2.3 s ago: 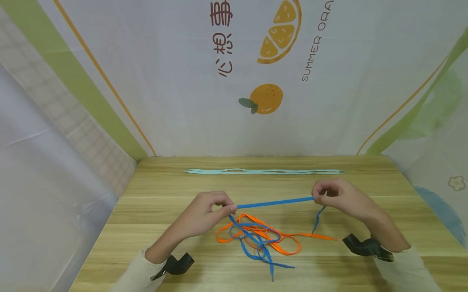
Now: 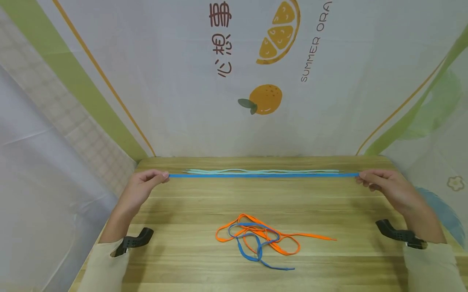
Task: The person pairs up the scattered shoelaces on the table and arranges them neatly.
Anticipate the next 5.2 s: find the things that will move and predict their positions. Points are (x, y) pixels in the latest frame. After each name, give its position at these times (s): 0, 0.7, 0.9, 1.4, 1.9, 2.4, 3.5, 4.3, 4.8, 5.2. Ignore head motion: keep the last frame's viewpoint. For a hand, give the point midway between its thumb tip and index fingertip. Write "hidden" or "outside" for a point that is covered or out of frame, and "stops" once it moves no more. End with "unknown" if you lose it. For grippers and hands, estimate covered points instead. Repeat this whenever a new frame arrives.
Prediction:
blue shoelace: (266, 176) (269, 166) (270, 164) (273, 163) (274, 166) (275, 168) (273, 170) (272, 172) stops
left hand: (165, 176) (163, 167) (163, 165) (165, 164) (166, 167) (166, 168) (169, 170) (171, 173) (173, 175) (175, 176)
right hand: (356, 177) (372, 167) (375, 165) (380, 165) (382, 167) (382, 167) (374, 169) (367, 171) (363, 174) (359, 174)

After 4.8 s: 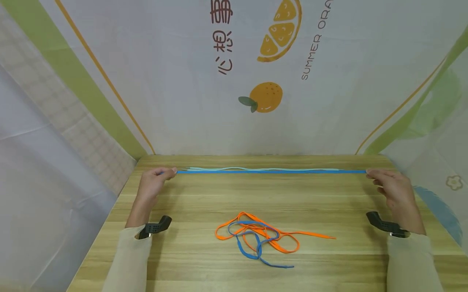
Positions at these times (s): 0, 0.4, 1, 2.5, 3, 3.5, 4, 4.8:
blue shoelace: (271, 172) (271, 173) (271, 174) (269, 181) (268, 186) stops
left hand: (173, 173) (175, 174) (180, 175) (184, 180) (186, 180) (185, 182) (184, 185) (184, 187)
right hand: (363, 172) (359, 172) (355, 174) (346, 178) (344, 178) (343, 180) (341, 183) (342, 186)

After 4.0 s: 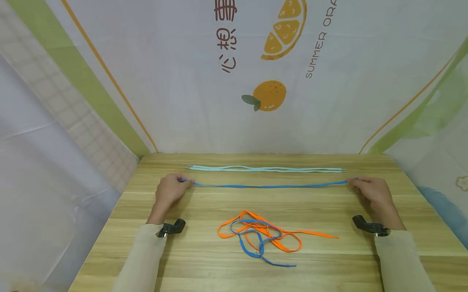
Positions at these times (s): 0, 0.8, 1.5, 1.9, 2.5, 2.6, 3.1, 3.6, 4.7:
blue shoelace: (257, 238) (257, 238) (257, 238) (257, 238) (257, 238) (257, 238) (257, 238) (257, 238) (257, 223)
left hand: (187, 184) (187, 185) (184, 185) (182, 183) (180, 173) (182, 171) (203, 177) (232, 200) (235, 225)
right hand: (345, 183) (345, 186) (349, 186) (353, 185) (359, 173) (356, 171) (329, 171) (289, 197) (268, 232)

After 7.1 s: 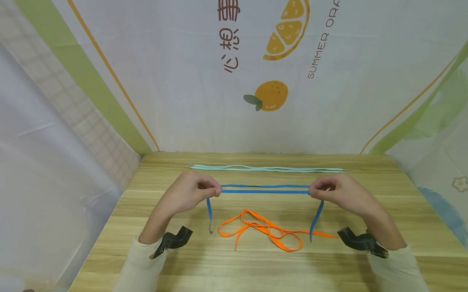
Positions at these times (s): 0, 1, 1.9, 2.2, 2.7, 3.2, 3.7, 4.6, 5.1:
blue shoelace: (265, 191) (266, 180) (268, 177) (268, 175) (270, 174) (272, 174) (273, 176) (268, 190) (266, 190)
left hand: (216, 193) (196, 180) (183, 176) (178, 175) (172, 174) (169, 175) (171, 176) (178, 190) (179, 190)
right hand: (306, 194) (330, 183) (347, 179) (353, 178) (362, 176) (369, 176) (369, 179) (354, 189) (349, 189)

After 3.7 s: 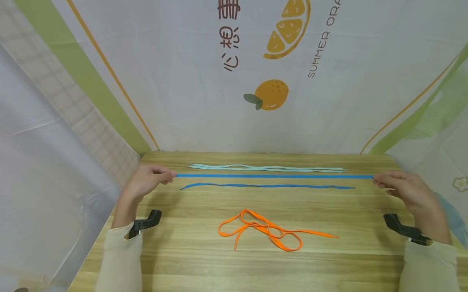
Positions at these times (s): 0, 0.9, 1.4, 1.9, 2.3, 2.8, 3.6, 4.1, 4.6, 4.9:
blue shoelace: (273, 176) (268, 189) stops
left hand: (170, 176) (177, 190) (178, 190) (175, 188) (169, 181) (197, 178) (232, 234) (230, 242) (223, 230) (213, 214)
right hand: (370, 179) (355, 189) (350, 188) (352, 187) (359, 182) (339, 176) (286, 222) (284, 233) (285, 227) (299, 209)

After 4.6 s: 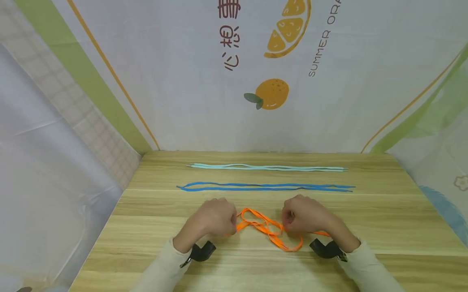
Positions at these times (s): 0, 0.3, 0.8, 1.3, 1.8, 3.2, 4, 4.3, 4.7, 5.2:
orange shoelace: (253, 223) (248, 219) (244, 217) (246, 211) (249, 212) (250, 213) (249, 212) (256, 215) (268, 188) (272, 166)
orange shoelace: (268, 224) (266, 220) (268, 213) (281, 212) (287, 213) (294, 212) stops
left hand: (223, 229) (213, 213) (184, 194) (166, 186) (164, 193) (150, 207) (151, 208) (150, 201) (147, 186) (147, 166)
right hand: (285, 226) (299, 208) (336, 185) (366, 175) (359, 186) (346, 212) (341, 238) (359, 221) (385, 194) (391, 172)

